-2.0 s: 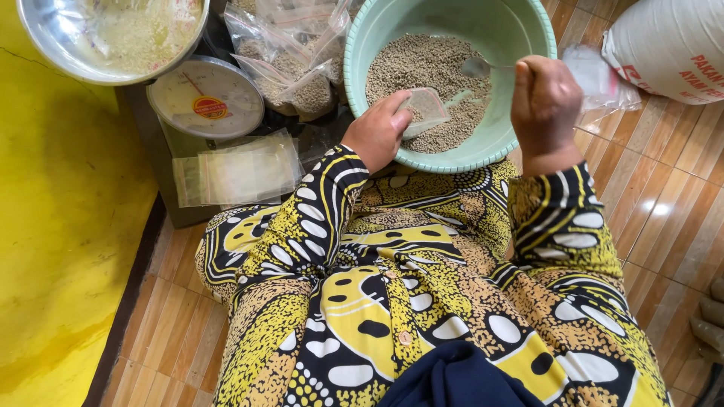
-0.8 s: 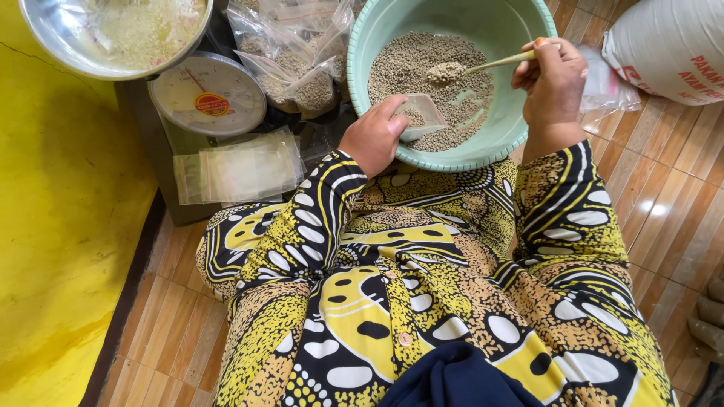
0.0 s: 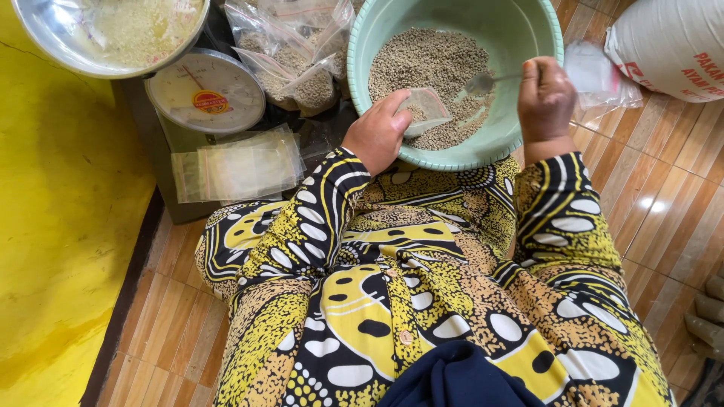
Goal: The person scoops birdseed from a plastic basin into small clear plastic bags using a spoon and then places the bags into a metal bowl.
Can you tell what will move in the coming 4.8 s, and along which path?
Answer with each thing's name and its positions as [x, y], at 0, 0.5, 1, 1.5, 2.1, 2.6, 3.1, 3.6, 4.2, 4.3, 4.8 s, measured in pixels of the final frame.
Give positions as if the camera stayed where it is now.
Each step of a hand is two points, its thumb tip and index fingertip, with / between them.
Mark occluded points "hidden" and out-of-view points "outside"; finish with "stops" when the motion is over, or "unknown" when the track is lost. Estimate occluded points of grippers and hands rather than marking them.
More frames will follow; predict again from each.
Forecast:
metal spoon: [498, 79] [472, 93] [474, 67] [478, 69] [501, 78] [482, 112] [471, 113] [456, 119] [439, 127] [433, 121] [411, 114]
small clear plastic bag of birdseed: [424, 111] [425, 113] [425, 112] [424, 106] [427, 95] [427, 61] [146, 32] [107, 25] [59, 63] stops
left hand: [404, 124]/[403, 119] [400, 132]/[404, 125] [403, 128]/[404, 125] [403, 113]/[403, 109] [405, 94]/[409, 87] [408, 62]/[414, 54] outside [148, 50]/[154, 63] [228, 167]/[209, 150] [246, 188]/[228, 174] [256, 252]/[240, 239]
right hand: [533, 60]/[527, 69] [487, 79]/[481, 83] [526, 50]/[515, 54] [528, 43]/[515, 52] [557, 95]/[545, 91] [522, 107]/[517, 110] [499, 108]/[497, 108] [482, 113]/[481, 114] [454, 124]/[452, 121] [448, 120]/[445, 118] [416, 115]/[422, 117]

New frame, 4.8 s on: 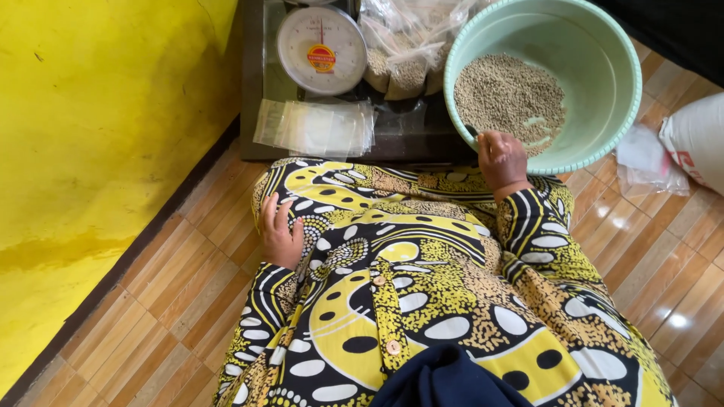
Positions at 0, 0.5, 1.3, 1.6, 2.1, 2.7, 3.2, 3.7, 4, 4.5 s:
metal spoon: [475, 135] [510, 134] [515, 88] [484, 116] [581, 68] [552, 68] [513, 89] [522, 88] [537, 79] [547, 34]
left hand: [301, 218]/[292, 201] [319, 216]/[314, 203] [302, 218]/[285, 198] [286, 211]/[271, 189] [215, 214]/[199, 203] [287, 226]/[266, 206] stops
right hand: [481, 136]/[484, 140] [517, 131]/[517, 138] [516, 98]/[518, 96] [489, 123]/[489, 124] [598, 73]/[590, 72] [574, 68]/[568, 68] [534, 79]/[526, 81] [561, 88]/[557, 84] [577, 82]/[572, 76] [606, 24]/[602, 24]

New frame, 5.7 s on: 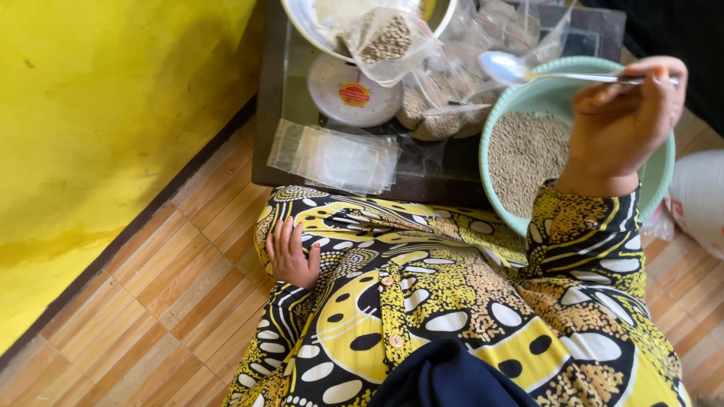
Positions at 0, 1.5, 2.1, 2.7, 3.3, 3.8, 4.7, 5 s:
metal spoon: [571, 76] [552, 131] [593, 111] [514, 37] [571, 70] [566, 111] [540, 136] [550, 133]
right hand: [658, 67]/[640, 74] [587, 137]/[586, 134] [648, 115]/[645, 114] [603, 5]/[590, 10] [680, 59]/[648, 70] [578, 117]/[577, 114] [564, 129]/[552, 127] [577, 132]/[573, 128]

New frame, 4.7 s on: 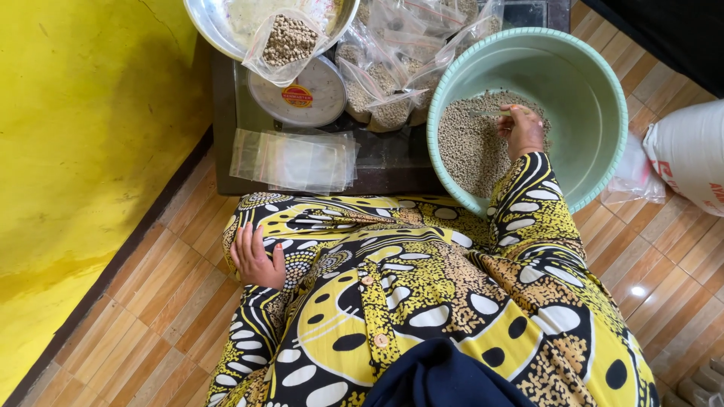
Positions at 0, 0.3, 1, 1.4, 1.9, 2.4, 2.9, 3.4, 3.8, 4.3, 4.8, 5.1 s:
metal spoon: [493, 114] [501, 110] [516, 108] [534, 95] [492, 47] [357, 21] [533, 34] [500, 83] [490, 105] [490, 112] [500, 111] [523, 100]
right hand: [515, 104]/[504, 104] [526, 106]/[523, 103] [549, 112]/[550, 108] [577, 97]/[578, 94] [550, 35]/[547, 34] outside [589, 38]/[581, 35] [515, 82]/[509, 78] [520, 99]/[514, 95] [517, 107]/[512, 105] [534, 108]/[528, 106] [565, 100]/[558, 96]

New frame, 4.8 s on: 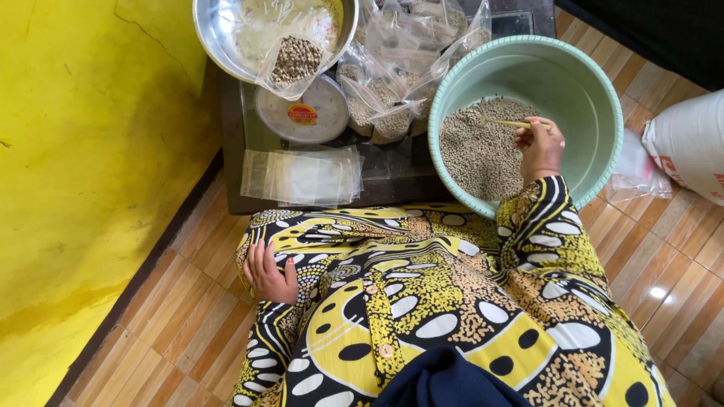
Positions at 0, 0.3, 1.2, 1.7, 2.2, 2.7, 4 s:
metal spoon: [503, 122] [526, 111] [413, 35] [443, 52] [510, 100] [491, 119] [543, 90]
right hand: [537, 118]/[531, 116] [567, 109]/[561, 106] outside [525, 4]/[510, 26] [534, 96]/[527, 97] [508, 110]/[502, 112] [592, 87]/[583, 85]

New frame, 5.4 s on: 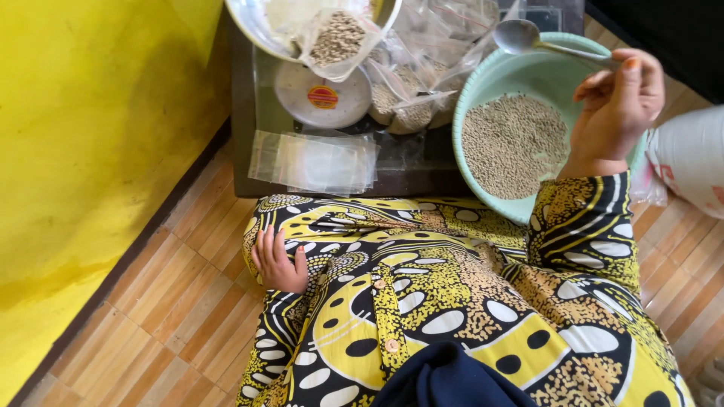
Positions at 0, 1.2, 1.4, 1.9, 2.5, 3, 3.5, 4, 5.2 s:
metal spoon: [563, 50] [510, 120] [517, 116] [542, 110] [525, 61] [412, 31] [565, 71] [574, 151] [557, 116]
right hand: [632, 59]/[614, 60] [536, 112]/[531, 111] [555, 113]/[548, 111] [586, 113]/[580, 109] [592, 47]/[579, 46] outside [625, 72]/[610, 74] [595, 141]/[589, 142] [561, 123]/[559, 119]

